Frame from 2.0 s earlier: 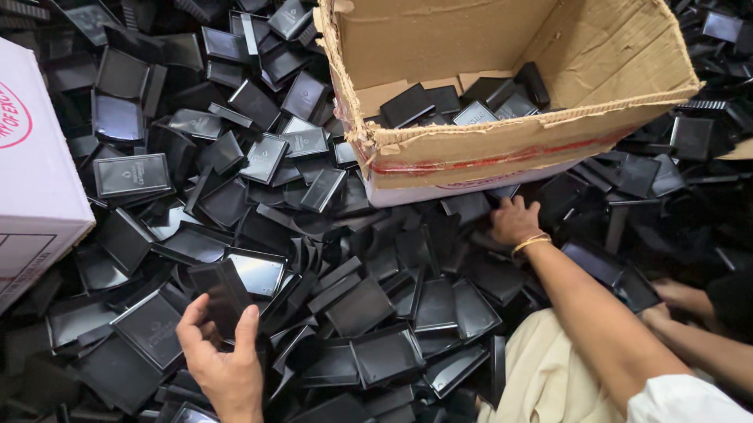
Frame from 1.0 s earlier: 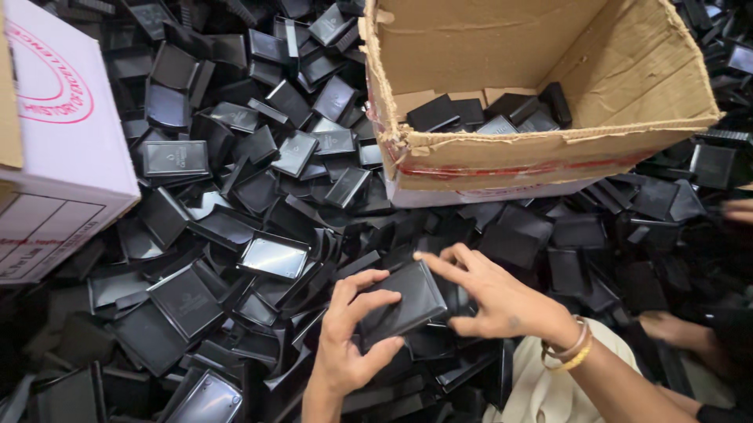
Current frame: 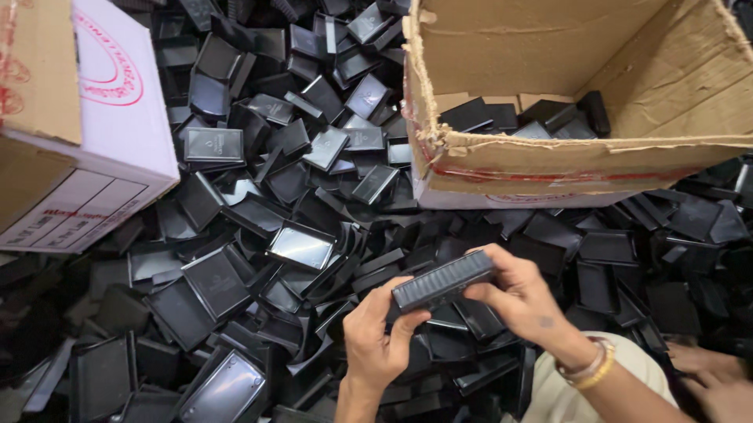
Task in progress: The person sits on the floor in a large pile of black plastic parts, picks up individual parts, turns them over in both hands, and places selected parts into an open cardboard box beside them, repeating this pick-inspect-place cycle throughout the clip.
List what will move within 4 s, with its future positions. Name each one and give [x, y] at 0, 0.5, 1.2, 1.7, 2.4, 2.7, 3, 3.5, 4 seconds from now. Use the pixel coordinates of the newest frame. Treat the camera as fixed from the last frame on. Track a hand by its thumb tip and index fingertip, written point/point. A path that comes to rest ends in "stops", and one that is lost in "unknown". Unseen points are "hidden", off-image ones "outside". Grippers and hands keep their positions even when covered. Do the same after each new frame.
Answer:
black plastic case with ribbed edge: [444, 280] [474, 216] [527, 105] [527, 105] hidden hidden hidden hidden hidden
black plastic case half: hidden hidden [430, 317] [94, 362] outside outside outside [23, 412] [24, 418]
left hand: [428, 307]/[407, 276] [283, 278]/[274, 269] [435, 351]/[426, 315] [94, 372]/[81, 363] outside outside outside outside/[14, 411] outside/[8, 420]
right hand: [460, 290]/[454, 257] [403, 283]/[407, 238] [439, 315]/[433, 306] [260, 355]/[234, 300] [388, 249]/[375, 201] [367, 237]/[348, 199] [377, 266]/[351, 248] [397, 185]/[385, 157] [325, 209]/[315, 202]

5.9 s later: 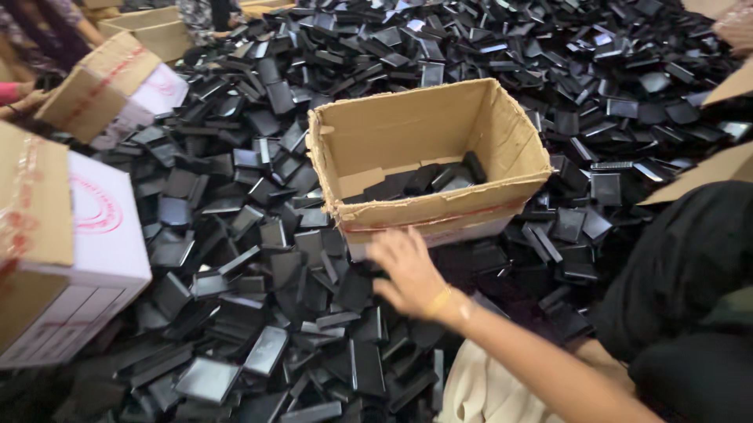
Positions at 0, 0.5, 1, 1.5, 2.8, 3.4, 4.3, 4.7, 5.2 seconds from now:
black plastic case: hidden hidden hidden hidden [226, 384] [244, 369] [275, 323] [341, 320] [361, 290]
right hand: [384, 292]/[377, 256] outside/[397, 408] [398, 324]/[390, 303] [360, 343]/[358, 332] [277, 202]/[274, 196] [346, 208]/[352, 200] [378, 315]/[354, 297] [373, 337]/[359, 275] [386, 289]/[379, 253]

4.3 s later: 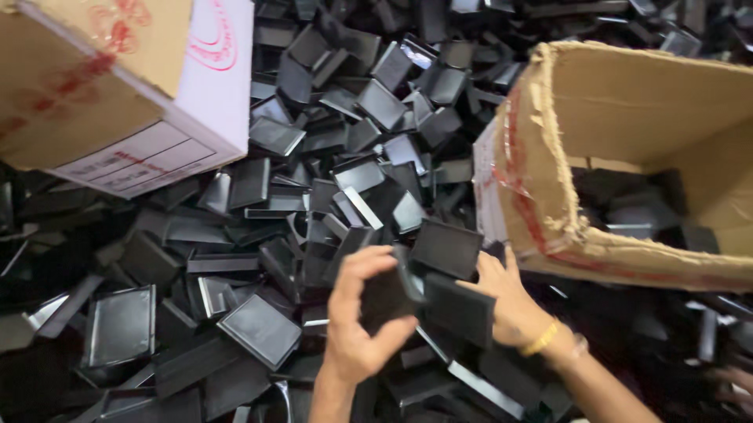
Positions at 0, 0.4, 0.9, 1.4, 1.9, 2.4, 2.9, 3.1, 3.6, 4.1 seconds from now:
black plastic case: [388, 294] [472, 333] [509, 308] hidden hidden hidden hidden hidden hidden hidden
black plastic case piece: hidden hidden hidden hidden [420, 288] [498, 303] hidden hidden hidden hidden
black plastic case with ribbed edge: hidden hidden hidden hidden hidden hidden hidden [298, 347] [371, 336] [434, 327]
left hand: [408, 321]/[384, 261] [483, 377]/[482, 318] [482, 332]/[475, 293] [254, 248]/[245, 237] [291, 270]/[280, 262] outside [168, 420]/[158, 410] [265, 300]/[273, 289] [358, 367]/[361, 323] [406, 324]/[403, 299]
right hand: [470, 317]/[450, 282] [503, 377]/[513, 286] [534, 318]/[540, 264] [402, 374]/[391, 299] [439, 322]/[422, 297] [519, 282]/[497, 277] [514, 316]/[508, 298] [490, 328]/[510, 291] [436, 345]/[462, 299] [464, 346]/[470, 292]

